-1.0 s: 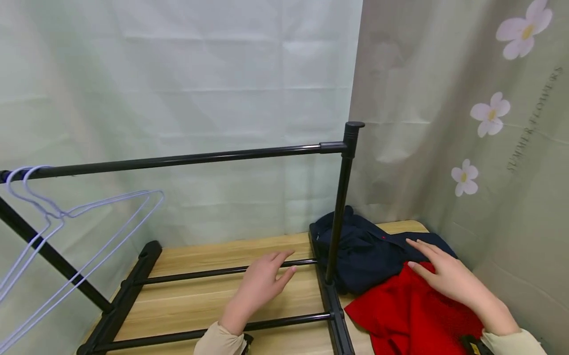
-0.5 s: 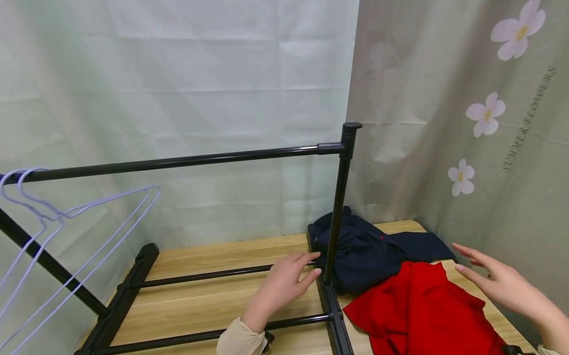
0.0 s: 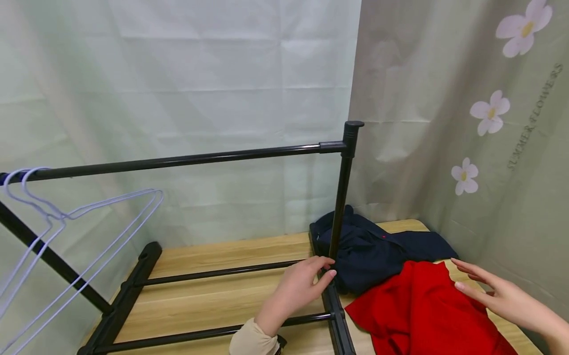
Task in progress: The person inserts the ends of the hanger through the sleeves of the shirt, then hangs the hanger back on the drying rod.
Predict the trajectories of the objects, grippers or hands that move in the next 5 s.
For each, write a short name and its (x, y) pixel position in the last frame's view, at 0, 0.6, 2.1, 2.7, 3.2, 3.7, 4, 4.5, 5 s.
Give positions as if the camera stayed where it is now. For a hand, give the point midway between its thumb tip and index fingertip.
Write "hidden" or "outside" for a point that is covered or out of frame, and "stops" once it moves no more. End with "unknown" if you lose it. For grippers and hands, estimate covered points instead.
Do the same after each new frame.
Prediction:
red shirt: (427, 314) (427, 314) (418, 313) (418, 314) (422, 311) (429, 305) (430, 303) (408, 295) (369, 289)
left hand: (327, 270) (357, 301) (397, 335) (396, 325) (400, 318) (404, 312) (403, 311) (378, 302) (345, 292)
right hand: (448, 273) (448, 292) (419, 304) (420, 302) (428, 290) (435, 280) (435, 274) (409, 263) (371, 254)

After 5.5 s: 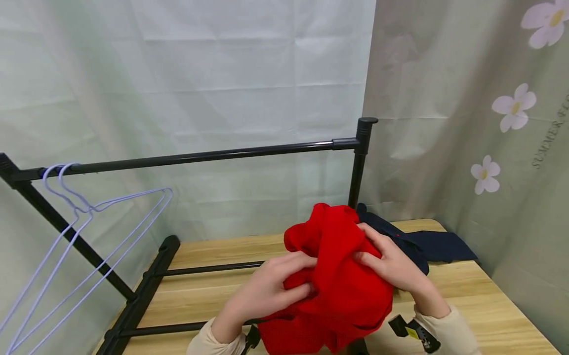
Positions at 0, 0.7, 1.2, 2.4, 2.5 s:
red shirt: (334, 280) (309, 282) (308, 291) (304, 304) (304, 303)
left hand: (308, 279) (283, 275) (282, 284) (283, 296) (283, 296)
right hand: (341, 245) (317, 247) (312, 254) (305, 267) (307, 266)

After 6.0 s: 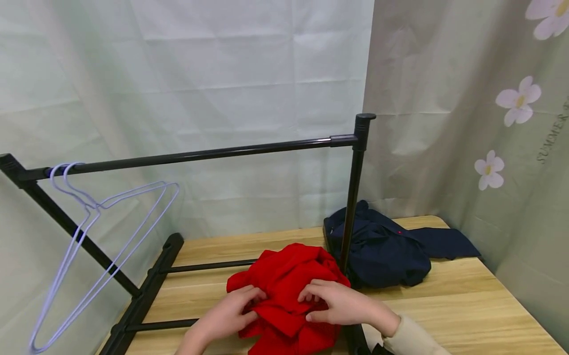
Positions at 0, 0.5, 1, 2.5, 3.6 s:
left hand: (253, 310) (251, 287) (251, 255) (272, 241) (258, 263)
right hand: (294, 313) (293, 297) (293, 278) (285, 267) (298, 253)

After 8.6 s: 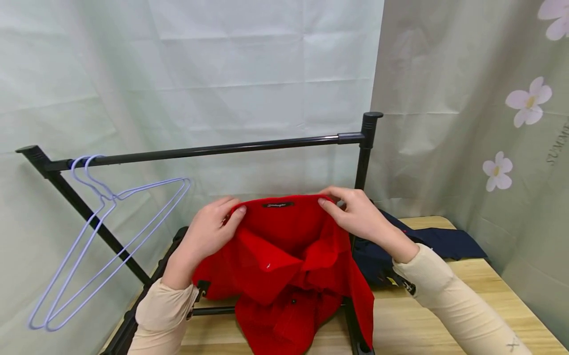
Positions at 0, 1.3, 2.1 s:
left hand: (235, 210) (225, 217) (237, 221)

